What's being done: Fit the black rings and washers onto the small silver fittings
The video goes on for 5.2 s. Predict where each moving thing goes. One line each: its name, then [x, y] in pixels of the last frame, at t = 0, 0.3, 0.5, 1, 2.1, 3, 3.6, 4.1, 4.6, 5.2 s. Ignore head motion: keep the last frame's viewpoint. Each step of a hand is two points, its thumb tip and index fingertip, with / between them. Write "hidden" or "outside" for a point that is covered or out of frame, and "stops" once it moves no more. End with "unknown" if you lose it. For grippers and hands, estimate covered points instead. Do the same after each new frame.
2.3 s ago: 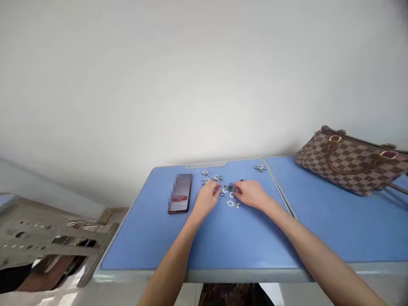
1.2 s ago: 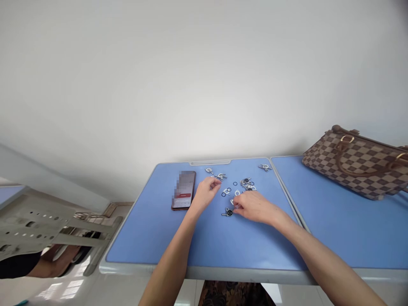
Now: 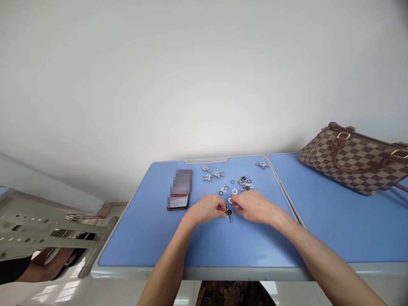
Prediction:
left hand: [224, 215]/[225, 218] [222, 207]/[231, 207] [222, 210]/[233, 210] [225, 214]/[226, 215] [220, 193]/[224, 193] [220, 192]/[223, 191] [219, 195]/[221, 193] stops
right hand: [240, 208]/[237, 209] [239, 208]/[238, 207] [234, 216]/[238, 211] [239, 205]/[241, 204] [246, 197]/[246, 201] [247, 190]/[247, 191] [243, 194]/[243, 196] [240, 199]/[240, 201] stops

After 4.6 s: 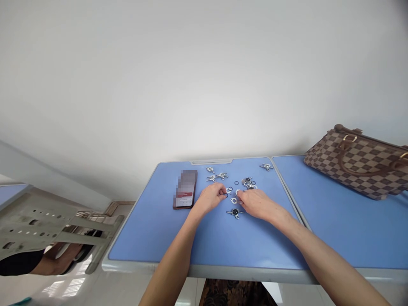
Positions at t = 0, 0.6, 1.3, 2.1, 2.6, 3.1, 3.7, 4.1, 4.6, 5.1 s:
black rubber ring: [226, 196] [226, 196] [226, 195] [226, 194] [226, 195] [226, 195] [226, 195] [226, 195] [230, 214] [230, 214]
left hand: [224, 196]/[225, 194] [224, 196]/[226, 197] [223, 196]/[226, 197] [224, 195]/[225, 195] [223, 195]/[225, 196] [223, 195]/[226, 196] [223, 193]/[226, 195] [223, 194]/[226, 195] [231, 215]/[231, 217] [230, 214]/[232, 216]
right hand: [242, 199]/[242, 201] [243, 199]/[242, 201] [244, 199]/[242, 201] [249, 193]/[249, 197] [240, 208]/[242, 211] [242, 209]/[243, 212] [242, 207]/[242, 215] [240, 210]/[242, 213] stops

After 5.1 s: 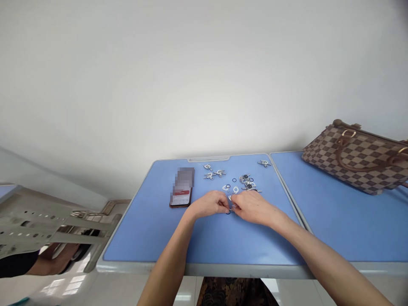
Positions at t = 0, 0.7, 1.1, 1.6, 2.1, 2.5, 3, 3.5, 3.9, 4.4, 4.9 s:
black rubber ring: [228, 212] [230, 199] [231, 191] [232, 191] [232, 191] [232, 191] [234, 190] [244, 206] [239, 208] [236, 207] [235, 206]
left hand: [228, 212]/[229, 214] [232, 198]/[231, 198] [232, 195]/[231, 193] [231, 195]/[233, 191] [231, 192]/[231, 191] [232, 193]/[229, 194] [231, 195]/[232, 195] [231, 213]/[236, 203] [231, 212]/[236, 207] stops
right hand: [236, 205]/[238, 209] [235, 198]/[235, 202] [234, 195]/[234, 198] [236, 192]/[236, 195] [236, 193]/[236, 195] [234, 193]/[236, 196] [237, 191]/[239, 195] [248, 204]/[248, 209] [246, 207]/[243, 212] [243, 205]/[245, 209] [240, 202]/[241, 206]

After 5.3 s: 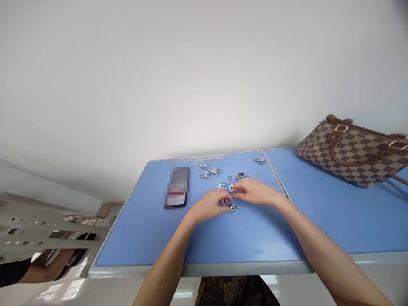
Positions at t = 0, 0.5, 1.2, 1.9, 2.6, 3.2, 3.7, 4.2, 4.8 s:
small silver fitting: [241, 175] [241, 175] [241, 175] [241, 175] [241, 175] [242, 176] [230, 178] stops
small silver fitting: hidden hidden hidden hidden [250, 189] [250, 188] [240, 193] stops
left hand: [229, 209]/[233, 205] [230, 212]/[234, 206] [232, 210]/[233, 207] [230, 209]/[233, 206] [225, 201]/[228, 200] [213, 194]/[221, 185] [214, 194]/[223, 184] [213, 195]/[221, 187] [214, 189]/[219, 184]
right hand: [238, 195]/[240, 200] [239, 199]/[239, 203] [234, 204]/[242, 206] [235, 204]/[242, 206] [248, 173]/[251, 177] [254, 175]/[245, 169] [242, 179]/[232, 173] [251, 188]/[245, 193] [249, 172]/[247, 174]

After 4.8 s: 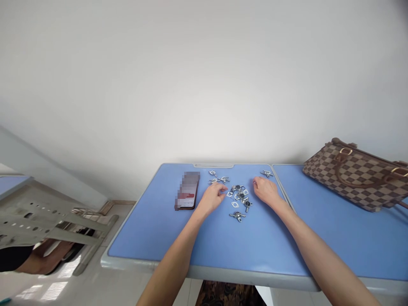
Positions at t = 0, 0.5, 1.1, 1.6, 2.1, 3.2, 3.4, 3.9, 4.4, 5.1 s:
black rubber ring: [229, 195] [229, 195] [229, 195] [229, 195] [227, 192] [230, 195] [231, 194] [232, 192] [234, 194] [239, 197]
left hand: [223, 195]/[228, 191] [223, 192]/[231, 192] [224, 196]/[230, 197] [226, 198]/[231, 198] [227, 201]/[228, 196] [232, 194]/[231, 194] [234, 194]/[231, 193] [234, 191]/[231, 193] [235, 191]/[232, 193] [239, 198]/[236, 199]
right hand: [256, 183]/[254, 185] [256, 183]/[254, 185] [257, 183]/[254, 185] [257, 183]/[254, 185] [257, 183]/[254, 185] [258, 183]/[255, 185] [258, 184]/[255, 185] [260, 182]/[254, 183] [239, 192]/[239, 196] [245, 198]/[245, 201]

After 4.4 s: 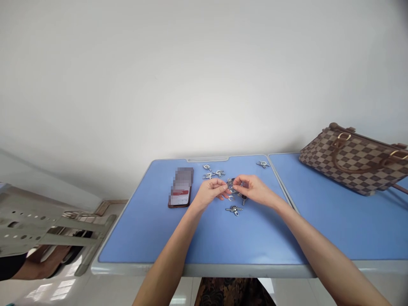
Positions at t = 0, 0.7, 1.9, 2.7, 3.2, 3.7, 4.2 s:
black rubber ring: [230, 187] [235, 190] [240, 206] [235, 207] hidden hidden hidden
left hand: [229, 186]/[227, 188] [234, 192]/[231, 194] [233, 214]/[235, 208] [235, 212]/[235, 209] [237, 214]/[238, 205] [237, 212]/[237, 208] [235, 209]/[237, 208]
right hand: [234, 187]/[235, 190] [240, 192]/[241, 195] [247, 206]/[244, 209] [239, 205]/[242, 208] [244, 195]/[242, 199] [243, 191]/[243, 196] [248, 205]/[250, 209]

